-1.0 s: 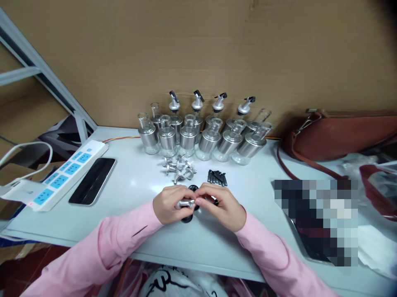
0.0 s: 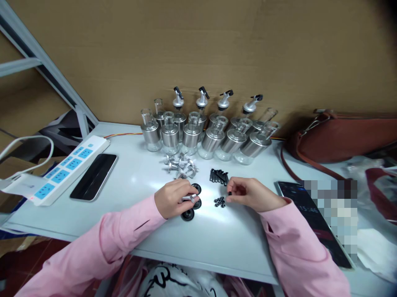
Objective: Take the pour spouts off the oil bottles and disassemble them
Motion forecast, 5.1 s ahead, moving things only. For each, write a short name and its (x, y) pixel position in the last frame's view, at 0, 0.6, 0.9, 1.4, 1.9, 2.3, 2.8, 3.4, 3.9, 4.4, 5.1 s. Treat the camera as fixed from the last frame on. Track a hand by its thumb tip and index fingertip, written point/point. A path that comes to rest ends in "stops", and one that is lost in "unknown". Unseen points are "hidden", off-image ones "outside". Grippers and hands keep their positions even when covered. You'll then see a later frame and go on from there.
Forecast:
silver pour spout body: (189, 198) (190, 198) (190, 192) (192, 190) (200, 187) (204, 190) (203, 194) (200, 200) (197, 199) (203, 203) (199, 204)
black rubber stopper: hidden hidden hidden hidden (207, 187) (212, 190) (210, 195) (208, 201) (205, 202) (209, 202) (205, 204)
small black spout cap: (229, 193) (223, 198) (221, 200) hidden hidden hidden hidden hidden hidden hidden hidden
left hand: (197, 196)/(198, 197) (198, 197)/(199, 196) (195, 193)/(200, 189) (194, 190)/(199, 186) (195, 194)/(192, 194) (203, 204)/(206, 187) (208, 205)/(208, 186) (208, 211)/(205, 190) (206, 212)/(205, 194) (206, 205)/(208, 192) (206, 217)/(205, 196)
right hand: (225, 198)/(228, 196) (225, 209)/(220, 199) (223, 210)/(217, 199) (217, 200)/(217, 190) (206, 194)/(198, 182) (205, 195)/(207, 192) (205, 196)/(207, 196) (204, 202)/(211, 207) (203, 205)/(205, 205) (205, 205)/(210, 197) (210, 205)/(203, 210)

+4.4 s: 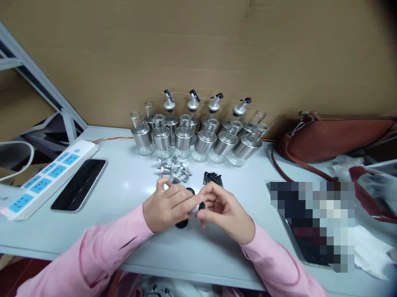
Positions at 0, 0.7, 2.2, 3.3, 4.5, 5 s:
silver pour spout body: (195, 209) (190, 210) (163, 163) (168, 164) hidden hidden
black rubber stopper: (202, 207) (197, 210) (208, 192) (197, 205) stops
glass oil bottle with steel sleeve: (172, 127) (172, 127) (172, 127) (172, 127) (167, 93) (235, 177)
silver pour spout body: (169, 104) (169, 104) (169, 104) (169, 104) (145, 48) (216, 162)
black spout lever: (169, 95) (169, 95) (169, 95) (169, 95) (134, 35) (193, 153)
left hand: (197, 211)/(200, 196) (197, 224)/(197, 201) (172, 172)/(172, 160) (172, 167)/(171, 155) (158, 60)/(148, 53) (223, 178)/(220, 149)
right hand: (197, 211)/(203, 202) (202, 211)/(194, 217) (209, 198)/(204, 196) (202, 206)/(191, 203) (224, 187)/(217, 181) (222, 179)/(239, 158)

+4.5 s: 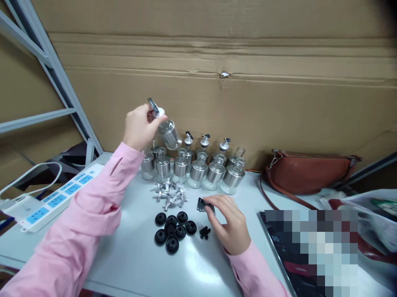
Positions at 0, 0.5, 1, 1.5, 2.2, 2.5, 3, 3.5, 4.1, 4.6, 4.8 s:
glass oil bottle with steel sleeve: (170, 134) (216, 198) (208, 208) (206, 212) (205, 222) (205, 210) (190, 184) (158, 157) (162, 162) (164, 167) (163, 167)
glass oil bottle with steel sleeve: (163, 167) (163, 167) (163, 167) (163, 167) (163, 167) (163, 167) (163, 167) (163, 167) (168, 156) (172, 155) (172, 155)
silver pour spout body: (159, 114) (194, 181) (183, 184) (181, 184) (183, 189) (178, 187) (164, 170) (143, 150) (153, 155) (160, 157) (143, 148)
black spout lever: (153, 106) (183, 176) (175, 179) (174, 175) (175, 186) (171, 192) (154, 173) (140, 154) (152, 157) (160, 160) (135, 148)
left hand: (165, 118)/(160, 114) (199, 193)/(198, 174) (202, 194)/(196, 193) (193, 191)/(191, 197) (207, 194)/(196, 195) (200, 185)/(190, 186) (182, 166)/(173, 168) (154, 145)/(150, 149) (160, 149)/(159, 152) (168, 156)/(166, 157) (154, 143)/(151, 144)
right hand: (209, 208)/(203, 201) (209, 202)/(218, 183) (205, 214)/(206, 196) (205, 220)/(203, 199) (201, 238)/(195, 211) (200, 220)/(202, 196) (211, 206)/(219, 184) (217, 199)/(222, 185) (215, 201)/(219, 188) (213, 202)/(216, 189) (213, 202)/(216, 188)

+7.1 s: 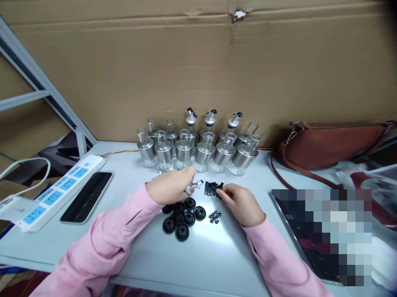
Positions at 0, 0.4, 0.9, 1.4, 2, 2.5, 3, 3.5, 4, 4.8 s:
silver pour spout body: (192, 186) (196, 180) (196, 180) (197, 183) (198, 187) (201, 191) (207, 194) (211, 191) (204, 185) (202, 184)
small black spout cap: (201, 182) hidden hidden hidden hidden (206, 189) (213, 193) (216, 192) (217, 198) (219, 214)
left hand: (188, 190)/(191, 185) (186, 185)/(195, 184) (203, 185)/(197, 185) (200, 186)/(201, 187) (201, 190)/(199, 190) (203, 193)/(201, 193) (209, 198)/(207, 196) (217, 196)/(213, 195) (212, 189)/(208, 187) (208, 188)/(205, 186)
right hand: (217, 189)/(222, 199) (222, 189)/(222, 191) (224, 193)/(221, 192) (223, 191)/(221, 190) (222, 190)/(221, 187) (226, 188)/(224, 184) (217, 190)/(215, 193) (216, 190)/(215, 200) (219, 195)/(218, 202) (217, 204)/(222, 218)

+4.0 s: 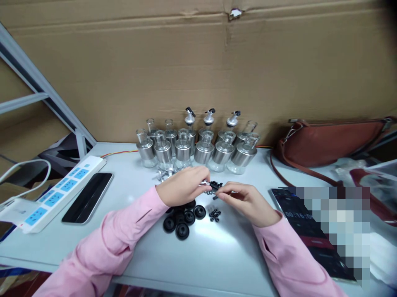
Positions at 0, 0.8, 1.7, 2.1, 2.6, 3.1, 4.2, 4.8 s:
silver pour spout body: (203, 183) (202, 183) (200, 183) (200, 189) (212, 187) (210, 188) (193, 207) (191, 195)
small black spout cap: (216, 196) (219, 212) (218, 214) hidden hidden hidden hidden hidden
black rubber stopper: hidden hidden hidden hidden (219, 190) (216, 189) (200, 205) (200, 195)
left hand: (212, 187)/(207, 186) (207, 186)/(204, 185) (207, 188)/(203, 185) (207, 189)/(202, 186) (210, 186)/(215, 182) (218, 198)/(217, 183) (202, 195)/(194, 199) (202, 205)/(201, 190)
right hand: (218, 193)/(218, 200) (217, 202)/(221, 216) (224, 189)/(227, 196) (223, 183)/(228, 196) (209, 194)/(211, 183) (213, 190)/(218, 189) (200, 208)/(199, 212) (208, 196)/(205, 187)

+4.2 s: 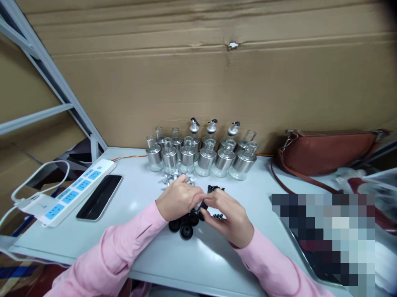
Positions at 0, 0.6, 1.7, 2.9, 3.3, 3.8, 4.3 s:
silver pour spout body: (197, 206) (195, 196) (188, 201) (177, 183) hidden hidden hidden
black rubber stopper: (203, 205) (203, 196) (199, 205) (194, 205) stops
left hand: (206, 194)/(198, 200) (205, 204)/(204, 192) (200, 202)/(193, 210) (180, 190)/(182, 175) (180, 190)/(181, 174) (176, 154)/(172, 139) (198, 134)/(191, 131)
right hand: (204, 207)/(203, 210) (211, 197)/(208, 188) (201, 208)/(198, 202) (203, 206)/(190, 207) (206, 205)/(191, 201) (221, 185)/(217, 178) (235, 181)/(229, 177)

